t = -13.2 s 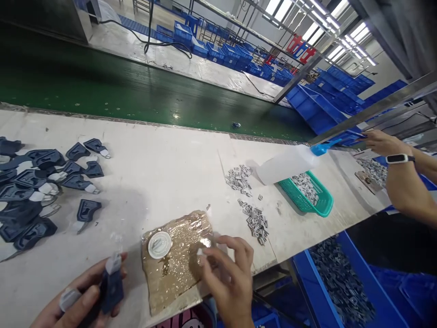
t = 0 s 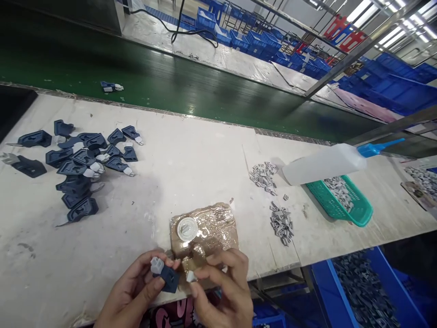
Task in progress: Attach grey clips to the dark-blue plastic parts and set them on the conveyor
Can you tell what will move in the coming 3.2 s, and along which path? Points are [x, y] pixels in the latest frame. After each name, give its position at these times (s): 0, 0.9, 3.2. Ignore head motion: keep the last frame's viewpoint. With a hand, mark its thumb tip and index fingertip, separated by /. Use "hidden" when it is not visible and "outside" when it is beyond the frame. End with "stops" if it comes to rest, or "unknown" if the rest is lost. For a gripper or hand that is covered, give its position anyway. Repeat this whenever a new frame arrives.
small grey clip: [191, 276] [170, 276] hidden
right hand: [200, 272]/[198, 273] [169, 309]/[173, 273] outside

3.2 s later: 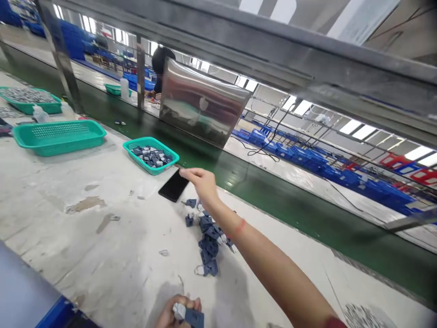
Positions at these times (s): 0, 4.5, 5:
right hand: [182, 168]/[183, 175] outside outside

